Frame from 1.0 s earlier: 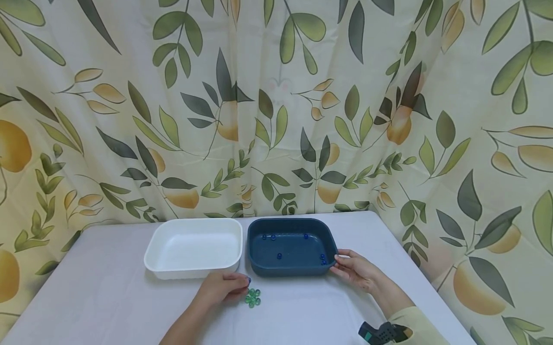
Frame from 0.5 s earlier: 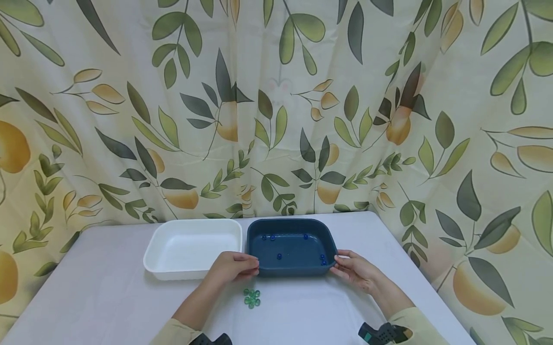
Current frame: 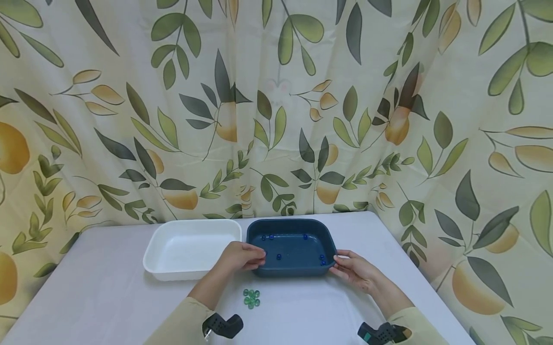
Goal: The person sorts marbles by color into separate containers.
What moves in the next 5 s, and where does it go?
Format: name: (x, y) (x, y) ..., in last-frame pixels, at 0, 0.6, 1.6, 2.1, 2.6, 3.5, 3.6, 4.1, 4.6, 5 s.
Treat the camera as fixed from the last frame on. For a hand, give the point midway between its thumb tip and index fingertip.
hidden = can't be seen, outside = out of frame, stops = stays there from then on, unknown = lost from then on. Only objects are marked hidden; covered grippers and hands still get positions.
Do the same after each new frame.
left hand: (274, 253) (276, 247) (276, 247) (276, 246) (269, 244) (232, 243) (229, 243) (213, 243) (195, 242) (178, 243)

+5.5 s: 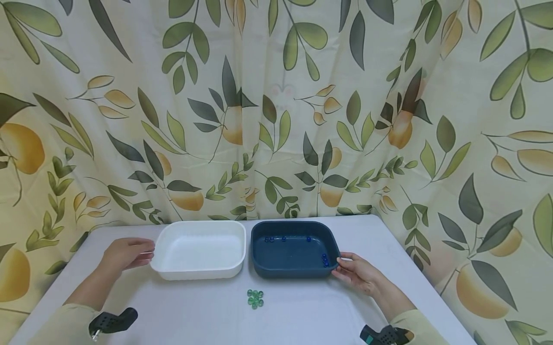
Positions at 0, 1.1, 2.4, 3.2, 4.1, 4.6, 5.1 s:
right hand: (347, 257) (347, 257) (342, 272) (318, 281) (286, 286) (276, 289) (271, 291)

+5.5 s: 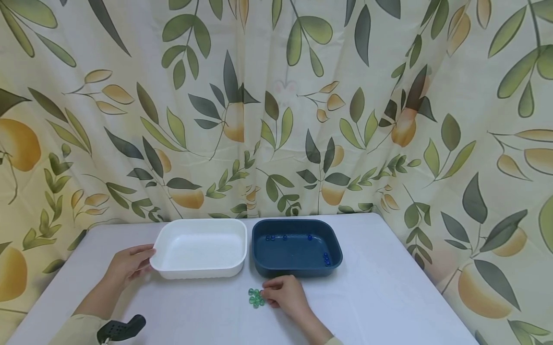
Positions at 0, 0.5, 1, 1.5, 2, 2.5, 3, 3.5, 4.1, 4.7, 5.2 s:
green glass marble: (262, 292) (261, 292) (263, 293) (266, 293) (265, 289) (257, 282) (250, 275) (249, 263) (243, 253) (232, 250) (231, 250)
right hand: (271, 290) (271, 292) (272, 290) (277, 290) (275, 286) (268, 279) (261, 272) (259, 259) (253, 250) (242, 247) (241, 247)

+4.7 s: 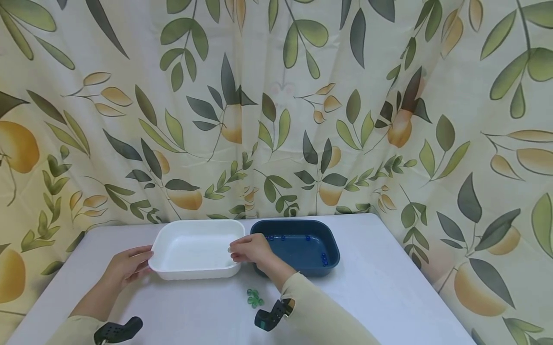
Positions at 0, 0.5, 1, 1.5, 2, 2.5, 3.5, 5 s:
green glass marble: (230, 250) (229, 250) (204, 237) stops
right hand: (241, 247) (240, 247) (241, 248) (246, 255) (257, 268) (269, 285) (270, 298) (270, 299)

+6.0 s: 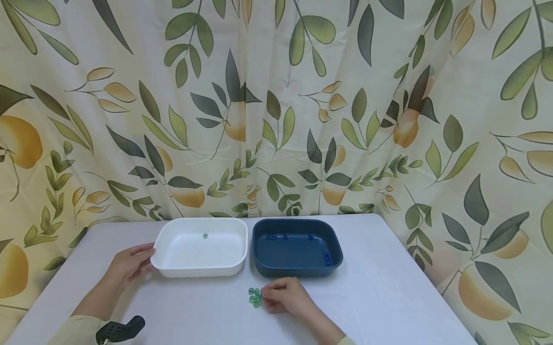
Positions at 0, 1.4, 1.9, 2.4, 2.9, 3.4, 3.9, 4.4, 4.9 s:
green glass marble: (262, 296) (247, 253) (243, 245) (240, 243) (239, 242) (239, 242) (182, 238) stops
right hand: (271, 292) (257, 247) (254, 240) (251, 236) (250, 234) (251, 233) (250, 234) (251, 239) (264, 249)

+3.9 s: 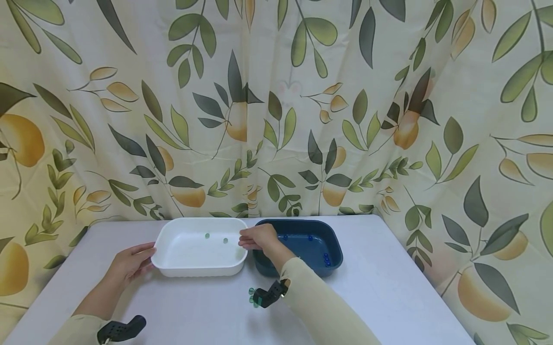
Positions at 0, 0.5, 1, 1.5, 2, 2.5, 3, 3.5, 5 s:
right hand: (251, 234) (251, 239) (265, 249) (274, 268) (273, 287) (268, 287) (265, 288) (266, 289) (271, 286)

